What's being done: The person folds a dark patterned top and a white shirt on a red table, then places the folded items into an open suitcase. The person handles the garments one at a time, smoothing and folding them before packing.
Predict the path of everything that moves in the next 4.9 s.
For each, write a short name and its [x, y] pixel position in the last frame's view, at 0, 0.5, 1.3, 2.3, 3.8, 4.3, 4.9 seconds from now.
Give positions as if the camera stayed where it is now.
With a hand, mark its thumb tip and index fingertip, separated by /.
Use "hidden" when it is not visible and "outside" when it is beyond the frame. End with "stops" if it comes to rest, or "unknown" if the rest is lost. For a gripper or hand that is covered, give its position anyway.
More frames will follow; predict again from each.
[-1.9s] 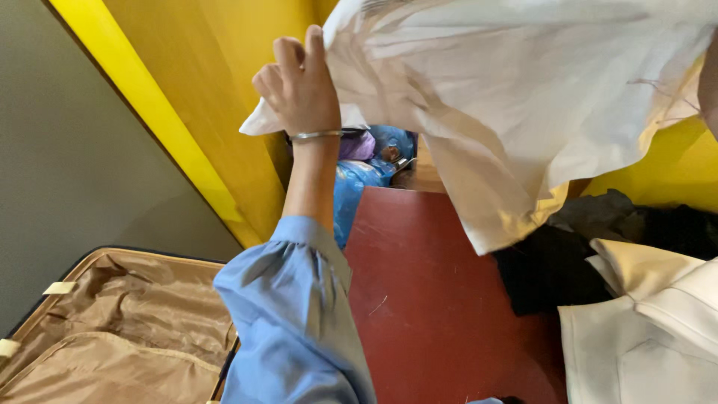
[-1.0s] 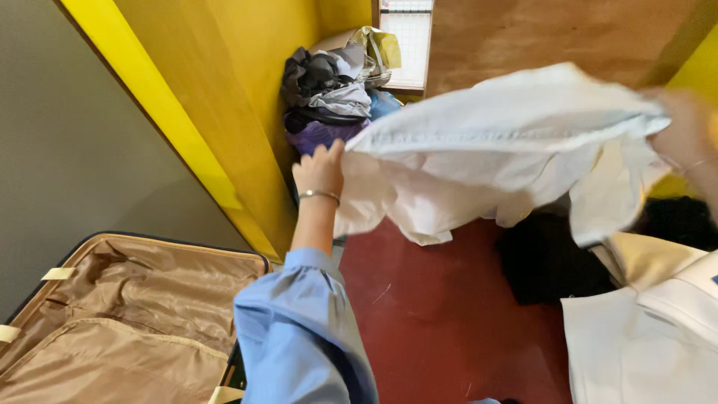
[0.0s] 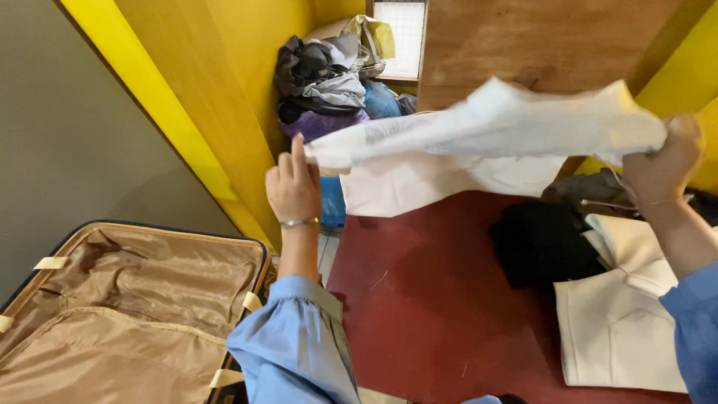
white button-up shirt with grey stripes: [477, 144] [445, 256] [433, 268] [424, 264] stops
left hand: [310, 166]/[303, 146] [341, 306]/[350, 298] [339, 332]/[338, 334] [415, 313]/[406, 287] [406, 312]/[402, 285] [402, 310]/[397, 283] [423, 297]/[421, 274]
right hand: [632, 153]/[647, 152] [554, 298]/[552, 296] [553, 328]/[518, 329] [441, 313]/[435, 289] [444, 266]/[445, 245] [463, 295]/[464, 271] [463, 293]/[465, 269]

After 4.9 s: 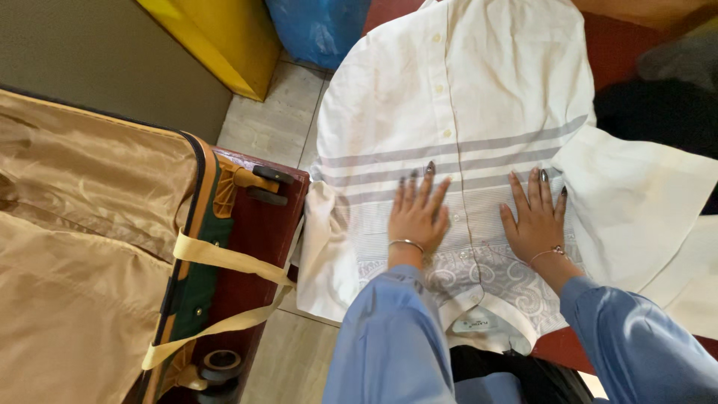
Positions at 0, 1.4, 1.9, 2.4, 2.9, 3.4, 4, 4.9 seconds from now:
white button-up shirt with grey stripes: [461, 166] [461, 166] [461, 166] [450, 154] [445, 160] [468, 150] [472, 142] [467, 173]
left hand: [445, 209]/[448, 177] [408, 154]/[393, 123] [367, 120]/[341, 99] [334, 115]/[305, 149] [302, 97]/[305, 110] [328, 63]/[334, 64] [309, 79]/[273, 37] [437, 264]/[436, 223]
right hand: [502, 208]/[513, 174] [485, 264]/[511, 186] [484, 259]/[508, 182] [540, 117]/[580, 88] [564, 100]/[575, 95] [648, 23]/[619, 49] [639, 37]/[635, 13] [514, 271]/[521, 235]

